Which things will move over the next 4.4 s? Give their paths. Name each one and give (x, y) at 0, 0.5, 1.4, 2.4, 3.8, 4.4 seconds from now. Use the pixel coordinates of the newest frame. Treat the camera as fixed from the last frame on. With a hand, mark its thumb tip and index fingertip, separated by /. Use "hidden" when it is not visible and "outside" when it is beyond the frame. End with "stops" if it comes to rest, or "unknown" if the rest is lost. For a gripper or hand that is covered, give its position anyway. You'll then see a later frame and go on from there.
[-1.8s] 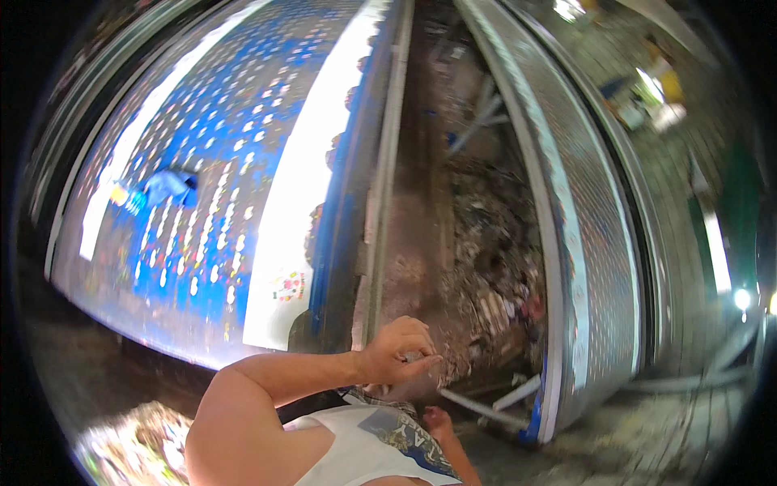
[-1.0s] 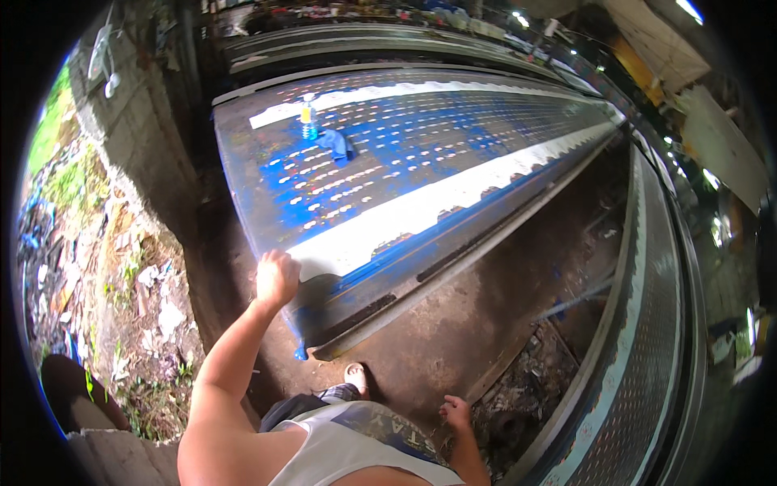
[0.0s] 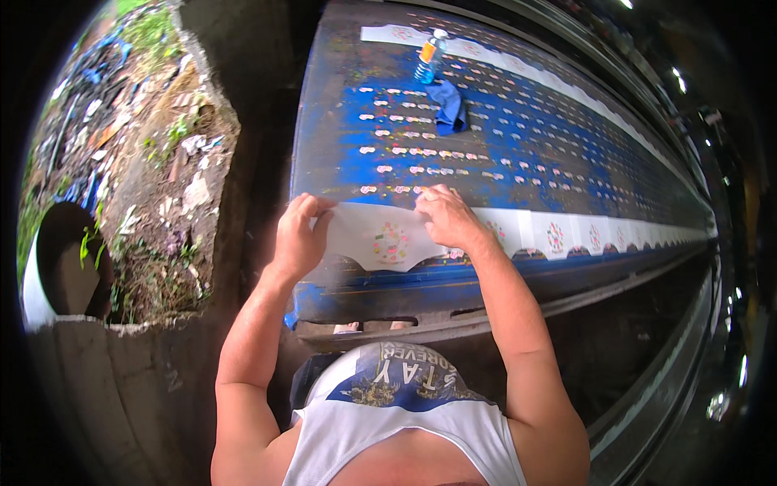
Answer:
white printed fabric piece: (388, 238) (385, 175) (391, 173) stops
white printed fabric piece: (492, 231) (492, 231) (492, 231) (521, 251) (485, 177) (485, 177)
left hand: (328, 215)/(330, 205) (312, 161)/(304, 150) (318, 152)/(308, 142) (448, 222)/(460, 207) (416, 166)/(409, 147) (468, 184)/(471, 170)
right hand: (433, 224)/(422, 216) (433, 161)/(431, 151) (457, 152)/(452, 148) (524, 239)/(520, 234) (531, 173)/(528, 170) (556, 220)/(557, 217)

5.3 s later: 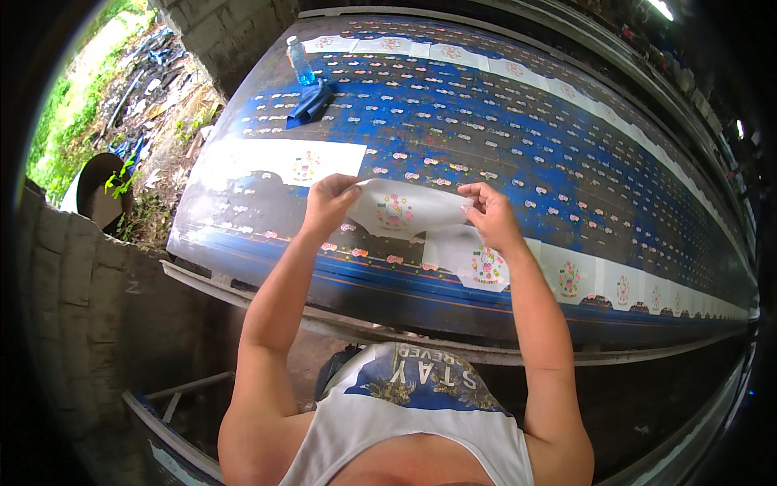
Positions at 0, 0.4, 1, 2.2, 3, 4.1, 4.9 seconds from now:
white printed fabric piece: (396, 209) (404, 177) stops
white printed fabric piece: (481, 260) (481, 260) (481, 260) (501, 243) (518, 197) stops
white printed fabric piece: (568, 277) (568, 277) (568, 277) (568, 277) (568, 277) (583, 282) (574, 216)
left hand: (358, 189)/(359, 185) (364, 161)/(363, 149) (372, 169)/(377, 156) (439, 205)/(435, 190) (440, 172)/(435, 154) (535, 247)/(542, 232) (520, 192)/(520, 175)
right hand: (462, 209)/(458, 193) (464, 172)/(468, 161) (484, 170)/(486, 165) (538, 248)/(537, 233) (546, 195)/(550, 189) (596, 274)/(593, 265) (592, 218)/(597, 209)

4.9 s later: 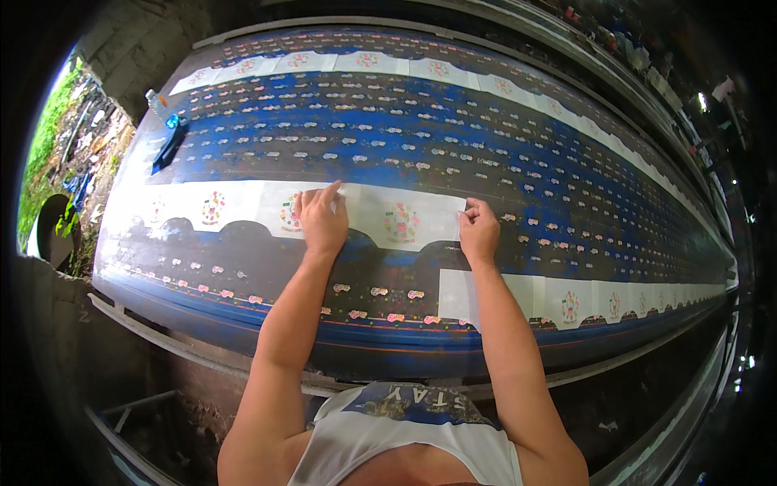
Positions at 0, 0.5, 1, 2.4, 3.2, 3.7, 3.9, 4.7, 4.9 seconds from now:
white printed fabric piece: (465, 298) (465, 298) (500, 303) (502, 231) stops
white printed fabric piece: (569, 304) (569, 304) (569, 304) (569, 304) (573, 304) (575, 295) (571, 270) (572, 243) (572, 243)
left hand: (341, 199)/(337, 180) (345, 199)/(336, 176) (436, 257)/(443, 237) (444, 209)/(431, 182) (525, 275)/(535, 261) (532, 265)/(528, 251) (527, 247)/(524, 232) (524, 223)/(526, 209) (525, 223)/(528, 213)
right hand: (462, 214)/(468, 202) (493, 229)/(492, 230) (521, 282)/(522, 280) (543, 223)/(546, 217) (580, 287)/(580, 285) (593, 287)/(591, 278) (589, 261)/(588, 250) (592, 233)/(591, 232) (600, 237)/(597, 240)

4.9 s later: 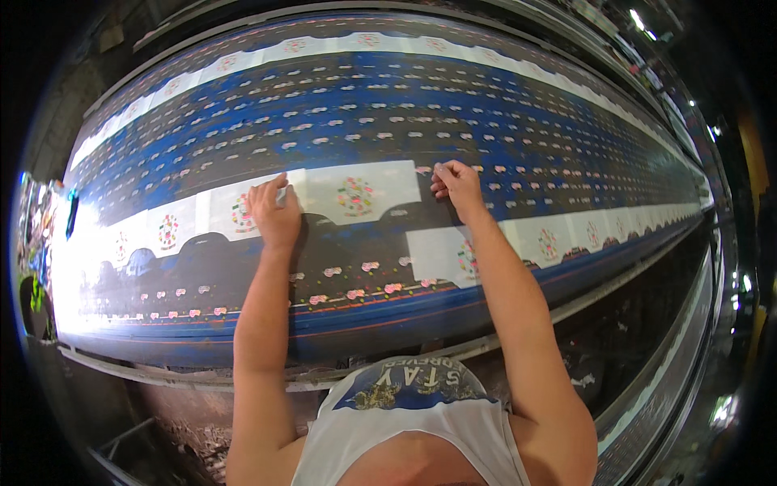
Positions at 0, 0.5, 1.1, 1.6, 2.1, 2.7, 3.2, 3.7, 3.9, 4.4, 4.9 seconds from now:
white printed fabric piece: (456, 256) (466, 255) (474, 243) (461, 189) stops
white printed fabric piece: (548, 242) (548, 242) (548, 242) (548, 242) (548, 242) (540, 243) (554, 248) (542, 199) (538, 188) stops
left hand: (290, 189)/(287, 177) (389, 226)/(394, 213) (412, 225)/(404, 223) (399, 180)/(396, 175) (394, 181)/(390, 172) (457, 200)/(458, 200) (507, 238)/(517, 223) (490, 185)/(482, 189) (488, 177)/(485, 177) (483, 176)/(480, 171) (523, 193)/(523, 196)
right hand: (436, 171)/(436, 176) (492, 232)/(495, 228) (515, 233)/(512, 227) (495, 180)/(497, 171) (515, 175)/(511, 173) (555, 226)/(557, 222) (565, 238)/(563, 234) (557, 188)/(553, 186) (551, 175)/(549, 175) (557, 173)/(554, 174) (592, 216)/(593, 213)

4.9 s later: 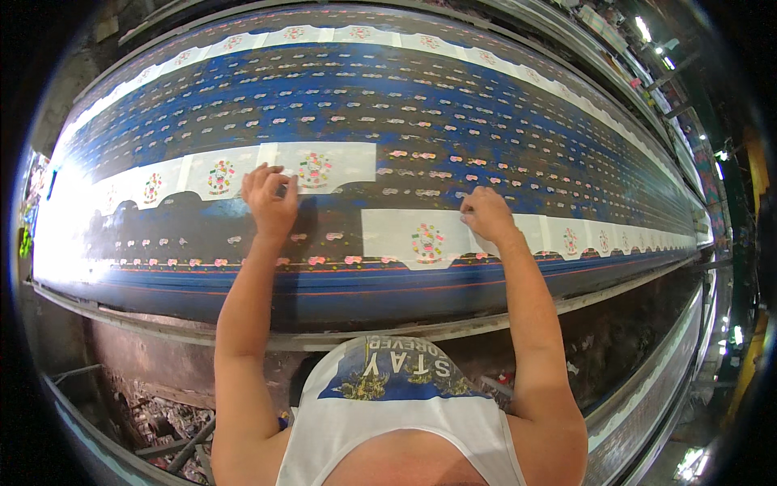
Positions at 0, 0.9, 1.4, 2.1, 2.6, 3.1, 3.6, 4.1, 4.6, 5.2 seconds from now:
white printed fabric piece: (425, 239) (423, 193) (409, 172) (316, 167) stops
white printed fabric piece: (524, 234) (524, 234) (524, 234) (524, 234) (520, 240) (547, 252) (520, 206) (495, 176) stops
left hand: (295, 179)/(288, 181) (355, 174)/(346, 174) (350, 161)/(346, 158) (346, 155)/(339, 153) (421, 180)/(421, 180) (468, 224)/(461, 220) (448, 184)/(441, 184) (433, 160)/(428, 156) (435, 157)/(434, 158) (533, 223)/(532, 216)
right hand: (464, 216)/(468, 213) (464, 186)/(462, 174) (461, 166)/(463, 159) (485, 177)/(486, 172) (526, 224)/(528, 220) (547, 249)/(542, 242) (531, 194)/(530, 197) (517, 172)/(520, 175) (564, 209)/(566, 207) (584, 252)/(580, 246)

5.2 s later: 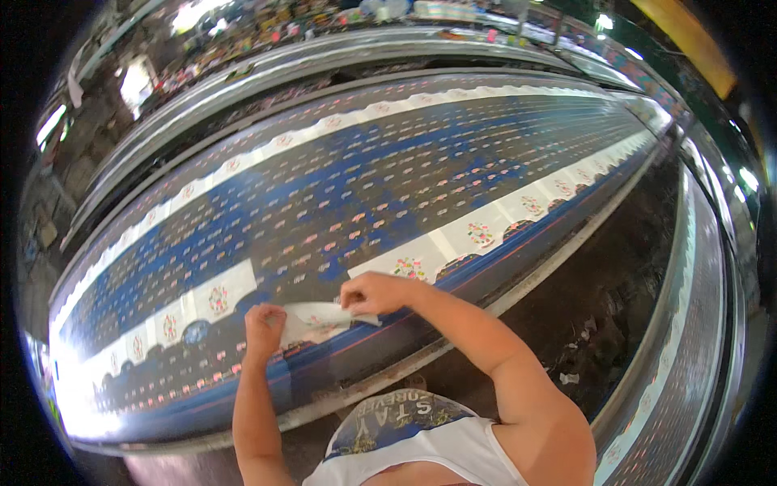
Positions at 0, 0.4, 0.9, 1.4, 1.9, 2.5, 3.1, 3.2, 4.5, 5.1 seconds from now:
white printed fabric piece: (316, 322) (313, 296) (291, 263) stops
white printed fabric piece: (407, 266) (407, 266) (407, 266) (407, 266) (411, 266) (391, 246) (369, 225) stops
white printed fabric piece: (480, 233) (480, 233) (480, 233) (480, 233) (480, 233) (480, 233) (480, 233) (480, 233) (483, 228) (441, 197)
left hand: (279, 314)/(276, 307) (257, 302)/(259, 307) (250, 271)/(246, 270) (242, 269)/(239, 274) (345, 269)/(345, 257) (332, 257)/(328, 261) (322, 239)/(316, 238) (323, 237)/(316, 235) (436, 231)/(431, 234) (395, 205)/(391, 205)
right hand: (349, 315)/(343, 309) (352, 263)/(356, 264) (340, 232)/(345, 231) (378, 229)/(381, 229) (428, 249)/(428, 244) (426, 225)/(422, 221) (415, 202)/(414, 194) (417, 199)/(417, 194) (509, 216)/(503, 213) (465, 180)/(463, 174)

